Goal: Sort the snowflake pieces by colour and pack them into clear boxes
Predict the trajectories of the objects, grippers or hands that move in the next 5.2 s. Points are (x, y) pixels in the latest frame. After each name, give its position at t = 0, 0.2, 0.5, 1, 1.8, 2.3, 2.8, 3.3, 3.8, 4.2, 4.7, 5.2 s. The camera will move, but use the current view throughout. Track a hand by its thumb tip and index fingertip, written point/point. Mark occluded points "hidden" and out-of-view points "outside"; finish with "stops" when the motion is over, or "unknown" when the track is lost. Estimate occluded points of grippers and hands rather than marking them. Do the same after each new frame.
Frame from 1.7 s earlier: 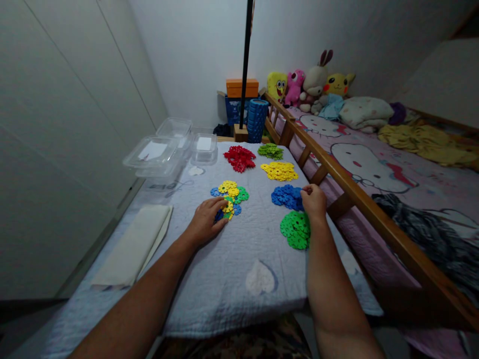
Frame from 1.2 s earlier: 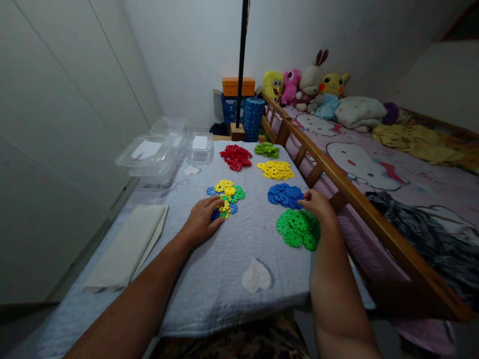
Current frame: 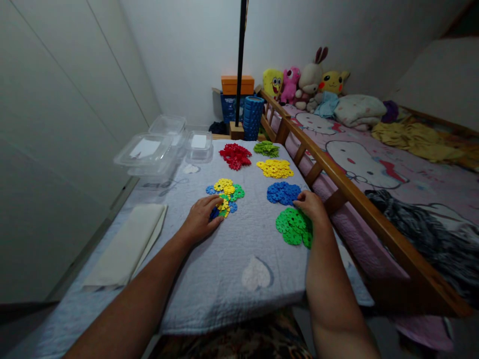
yellow snowflake piece: hidden hidden hidden hidden (222, 206) (224, 205) (267, 175) (274, 167) hidden hidden hidden hidden
yellow snowflake piece: hidden hidden hidden hidden hidden hidden hidden hidden (219, 204) (219, 204) (217, 203) (269, 167)
left hand: (221, 216)/(224, 203) (222, 216)/(224, 203) (222, 217)/(224, 203) (221, 217)/(224, 202) (221, 217)/(220, 196) (221, 217)/(221, 199) (221, 218)/(222, 203) (220, 218)/(219, 203) (220, 218)/(220, 203) (219, 219)/(217, 198) (215, 218)/(212, 200) (215, 217)/(213, 200)
right hand: (294, 202)/(297, 202) (294, 201)/(297, 200) (294, 201)/(294, 203) (284, 216)/(284, 213) (226, 213)/(224, 201) (223, 213)/(223, 203) (267, 179)/(268, 172) (274, 169)/(274, 165) (268, 169)/(265, 167) (230, 205)/(222, 196) (220, 208)/(214, 200) (265, 170)/(266, 163)

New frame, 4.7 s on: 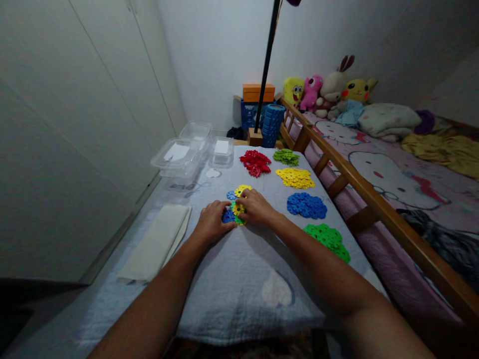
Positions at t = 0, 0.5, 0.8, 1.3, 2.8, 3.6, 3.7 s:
yellow snowflake piece: (237, 209) (290, 176) (301, 175) (300, 174) hidden hidden hidden
yellow snowflake piece: hidden (249, 196) (249, 196) (249, 196) (267, 185) (303, 175) hidden
right hand: (239, 215)/(234, 206) (285, 179)/(287, 172) (300, 176)/(301, 174) (297, 173)/(297, 171) (267, 183)/(268, 182) (302, 176)/(304, 175) unknown

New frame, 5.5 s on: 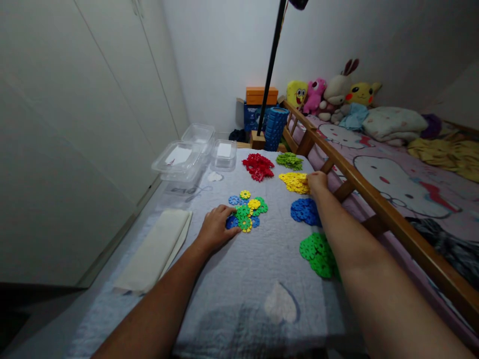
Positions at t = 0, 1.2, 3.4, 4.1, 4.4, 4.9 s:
yellow snowflake piece: (245, 194) (245, 194) (245, 194) (245, 194) (246, 194) (265, 182)

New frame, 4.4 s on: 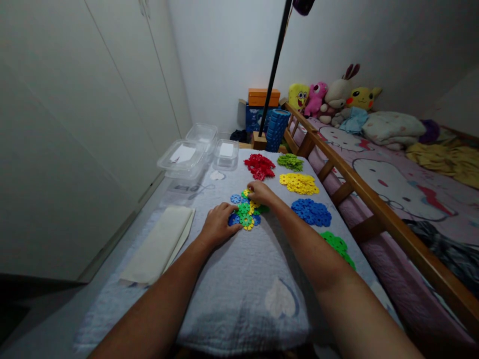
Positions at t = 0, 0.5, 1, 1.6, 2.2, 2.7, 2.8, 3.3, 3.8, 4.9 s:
yellow snowflake piece: (247, 193) (266, 182) (300, 183) (302, 183) hidden hidden hidden hidden hidden hidden
yellow snowflake piece: (254, 205) (254, 205) (254, 205) (254, 205) (255, 204) (260, 200) (274, 187) (302, 182) (303, 182) hidden
right hand: (250, 196)/(247, 192) (268, 183)/(270, 181) (298, 172)/(300, 174) (300, 180)/(302, 176) (259, 205)/(255, 199) (263, 198)/(261, 196) (276, 188)/(277, 185) (299, 180)/(304, 177) (299, 176)/(301, 175) (246, 212)/(244, 204)

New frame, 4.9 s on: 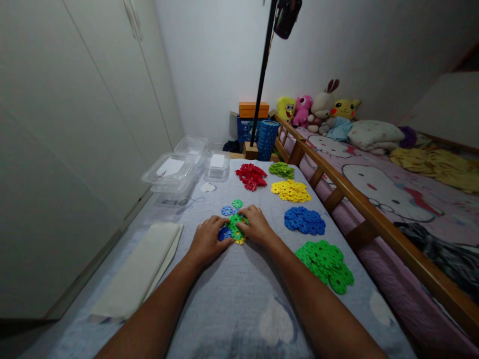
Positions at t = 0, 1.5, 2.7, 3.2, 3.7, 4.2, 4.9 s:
green snowflake piece: (236, 219) (300, 226) (311, 252) hidden hidden hidden hidden
right hand: (238, 225)/(236, 216) (302, 226)/(302, 221) (312, 252)/(307, 253) (290, 237)/(284, 232) (256, 230)/(251, 218) stops

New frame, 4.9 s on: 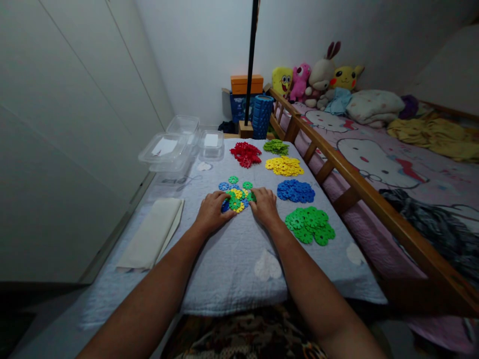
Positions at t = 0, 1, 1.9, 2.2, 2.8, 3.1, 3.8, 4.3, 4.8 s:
green snowflake piece: (251, 196) (299, 215) hidden hidden hidden hidden hidden hidden hidden
green snowflake piece: (234, 203) (234, 203) (234, 203) (234, 203) (261, 201) (305, 211) (313, 213) hidden hidden
right hand: (251, 202)/(249, 192) (302, 215)/(297, 216) (242, 207)/(241, 197) (234, 209)/(234, 199) (266, 201)/(262, 198) (309, 208)/(306, 207) (319, 212)/(313, 210) (254, 206)/(249, 201) (248, 205)/(245, 199)

